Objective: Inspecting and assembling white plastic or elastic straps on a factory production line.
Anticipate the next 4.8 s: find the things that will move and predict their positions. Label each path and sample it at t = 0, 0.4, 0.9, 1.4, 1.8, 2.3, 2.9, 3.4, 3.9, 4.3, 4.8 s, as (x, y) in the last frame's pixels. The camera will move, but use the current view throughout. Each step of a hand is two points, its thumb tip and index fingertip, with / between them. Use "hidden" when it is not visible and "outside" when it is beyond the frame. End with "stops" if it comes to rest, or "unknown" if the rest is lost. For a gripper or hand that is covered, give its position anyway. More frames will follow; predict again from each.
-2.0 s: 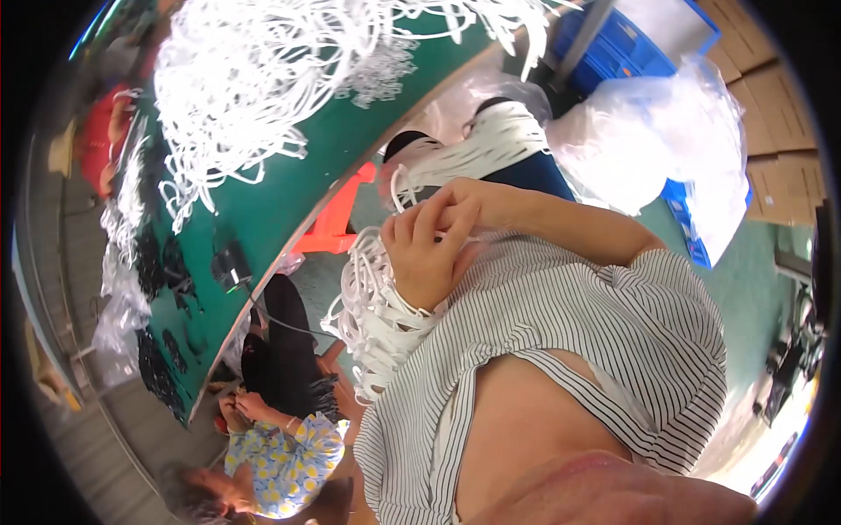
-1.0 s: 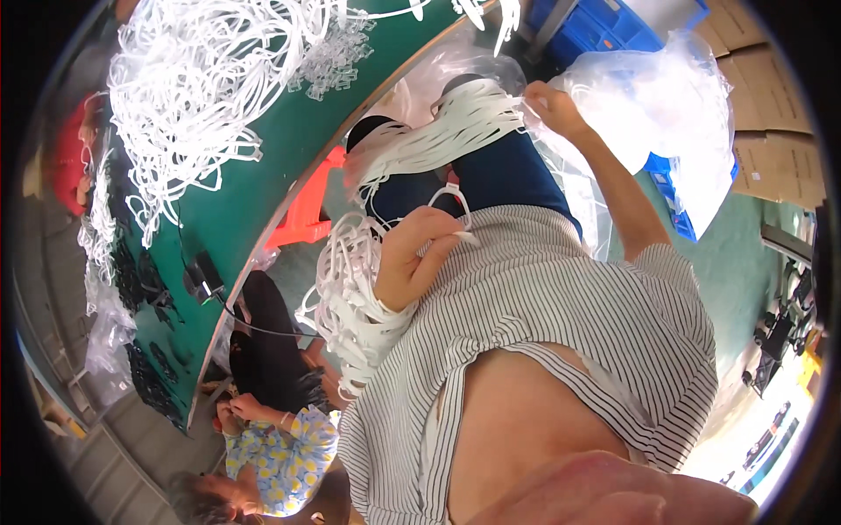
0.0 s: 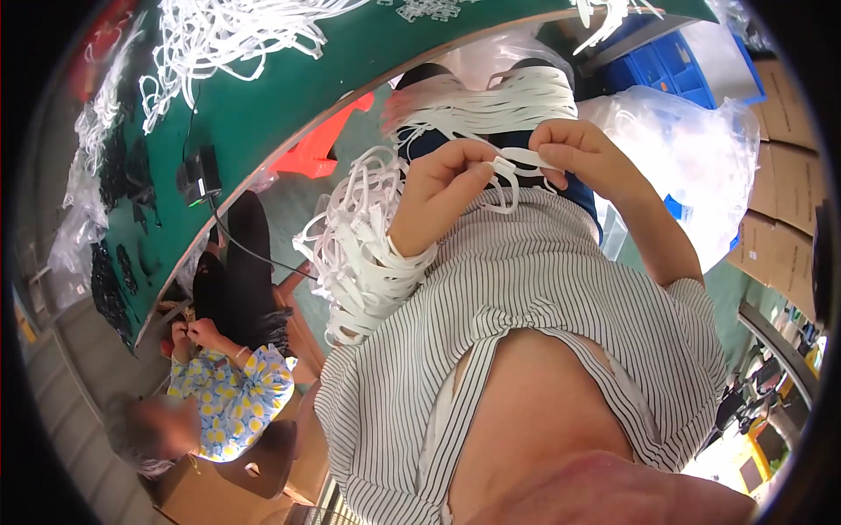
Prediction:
white elastic strap: (513, 163) (505, 172) (504, 177) (490, 162) (475, 157) (467, 167) (472, 171) (479, 175) (480, 183) (486, 182) (489, 188)
bundle of looped white straps: (364, 249) (356, 250) (357, 253) (355, 254) (349, 260) (347, 264) (353, 265) (342, 268) (350, 269) (344, 262) (344, 266)
left hand: (486, 170)/(498, 158) (481, 178)/(491, 168) (481, 182)/(495, 168) (477, 166)/(487, 157) (453, 162)/(464, 152) (448, 185)/(455, 182) (445, 196)/(448, 195) (459, 199)/(460, 199) (464, 205)/(466, 208) stops
right hand: (541, 152)/(537, 160) (523, 159)/(525, 170) (516, 159)/(519, 174) (494, 160)/(497, 143) (480, 123)/(482, 134) (488, 142)/(499, 147) (496, 139)/(487, 141) (440, 22)/(426, 11) (407, 31)/(395, 27) (386, 24)/(378, 20) (380, 22)/(375, 17)

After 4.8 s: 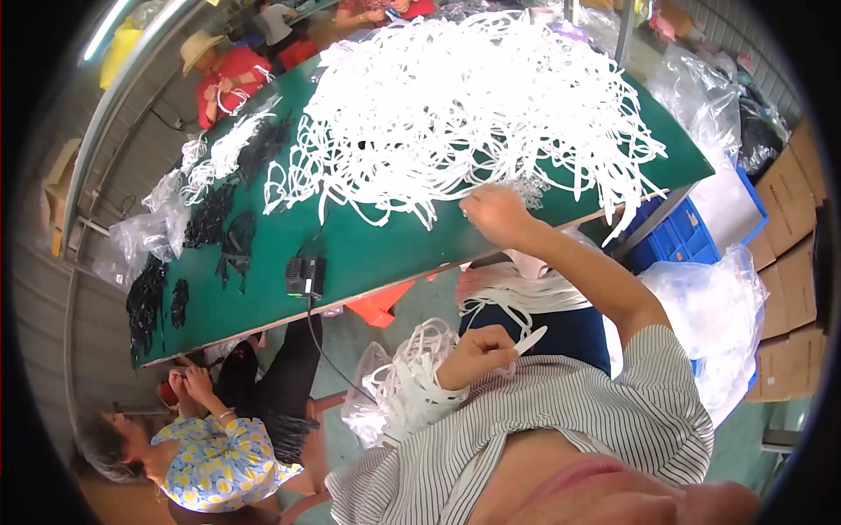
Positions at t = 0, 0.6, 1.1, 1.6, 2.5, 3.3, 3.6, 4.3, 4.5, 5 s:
white elastic strap: (528, 343) (530, 341) (523, 329) (494, 307) (496, 324) (498, 313) (487, 310) (500, 329) (505, 329) (508, 334)
small clear plastic buckle: hidden (465, 201) (470, 217) (498, 295) (498, 321) hidden hidden hidden hidden hidden
small clear plastic buckle: hidden hidden hidden (474, 227) (474, 227) (469, 234) (470, 285) (486, 323) (491, 322) (494, 327)
left hand: (513, 355)/(514, 357) (515, 353)/(516, 355) (509, 343)/(509, 347) (488, 314)/(497, 314) (493, 326)/(500, 326) (493, 329)/(500, 329) (481, 323)/(489, 321) (496, 336)/(500, 332) (496, 337)/(499, 336) (501, 342)/(500, 340)
right hand: (474, 213)/(472, 209) (475, 209)/(473, 205) (473, 211)/(472, 212) (508, 294)/(507, 290) (509, 320)/(505, 315) (474, 228)/(471, 224) (478, 281)/(484, 275) (499, 316)/(497, 309) (504, 317)/(499, 313) (508, 320)/(504, 318)

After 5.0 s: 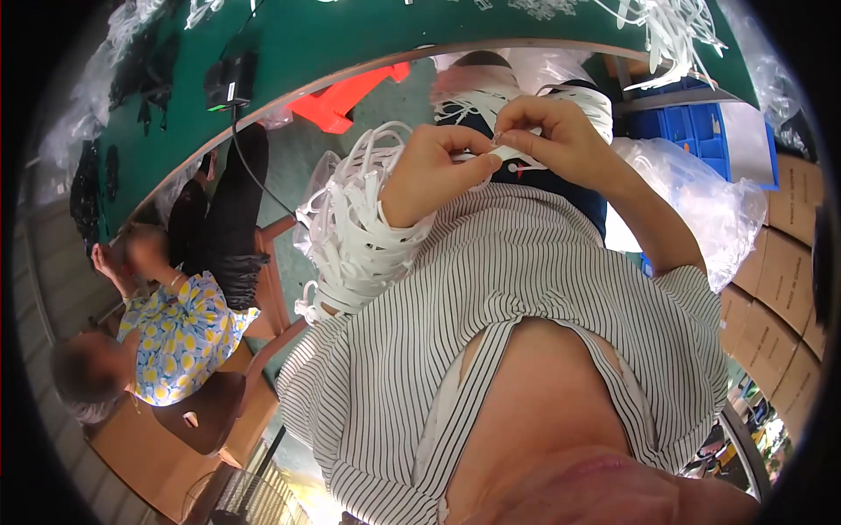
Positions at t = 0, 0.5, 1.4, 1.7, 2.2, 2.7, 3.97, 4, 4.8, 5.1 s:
white elastic strap: (507, 155) (517, 164) (493, 117) (488, 109) (487, 115) (484, 130) (488, 129) (487, 125) (544, 152) (490, 153)
bundle of looped white straps: (365, 223) (368, 221) (362, 216) (366, 218) (358, 220) (358, 219) (355, 216) (353, 216) (360, 219) (351, 212)
small clear plastic buckle: (497, 140) (508, 160) hidden hidden hidden hidden hidden hidden hidden hidden
left hand: (496, 164)/(493, 161) (498, 167)/(502, 165) (479, 125)/(487, 100) (471, 112)/(477, 100) (477, 121)/(477, 117) (468, 122)/(462, 118) (471, 115)/(470, 102) (465, 106)/(460, 88) (366, 85)/(375, 70) (395, 68)/(441, 70)
right hand: (509, 136)/(504, 132) (521, 146)/(519, 141) (499, 120)/(502, 119) (490, 104)/(492, 97) (493, 113)/(490, 105) (489, 124)/(495, 133) (506, 128)/(500, 121) (503, 129)/(497, 124) (704, 133)/(676, 115) (560, 136)/(542, 129)

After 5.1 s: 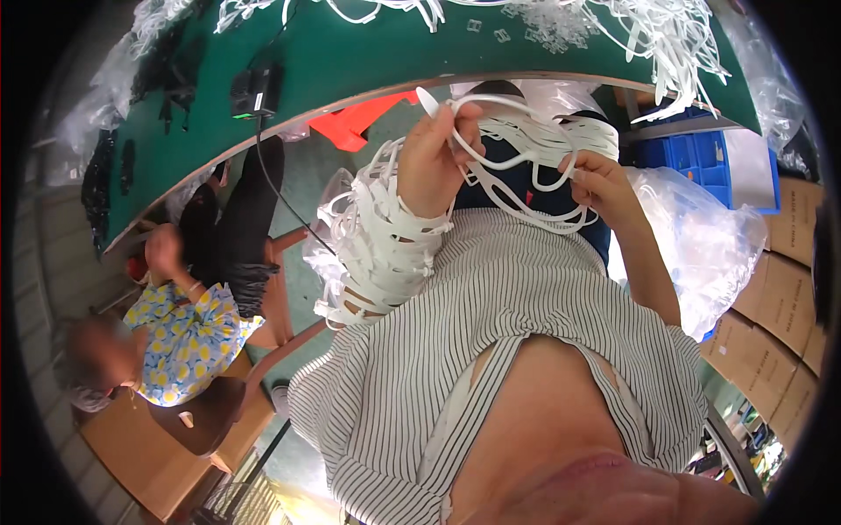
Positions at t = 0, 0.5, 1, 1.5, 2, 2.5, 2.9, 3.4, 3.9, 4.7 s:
white elastic strap: (513, 190) (534, 151) (524, 137) (507, 123) (503, 133) (503, 156) (503, 156) (487, 150) (486, 153) (514, 151)
bundle of looped white straps: (384, 239) (393, 222) (392, 215) (382, 209) (358, 224) (350, 226) (348, 220) (345, 226) (344, 232) (360, 213)
left hand: (433, 105)/(475, 111) (482, 112)/(516, 140) (485, 112)/(512, 139) (504, 117)/(507, 116) (465, 109)/(491, 117) (470, 150)/(472, 159) (477, 156)/(477, 159) (453, 127)/(459, 147) (449, 123)/(456, 144) (491, 145)/(492, 149)
right hand: (576, 175)/(560, 167) (547, 171)/(559, 99) (541, 184)/(530, 106) (510, 148)/(505, 93) (520, 152)/(501, 113) (529, 173)/(519, 154) (521, 151)/(521, 163) (522, 146)/(534, 154) (527, 153)/(532, 160) (537, 158)/(538, 154)

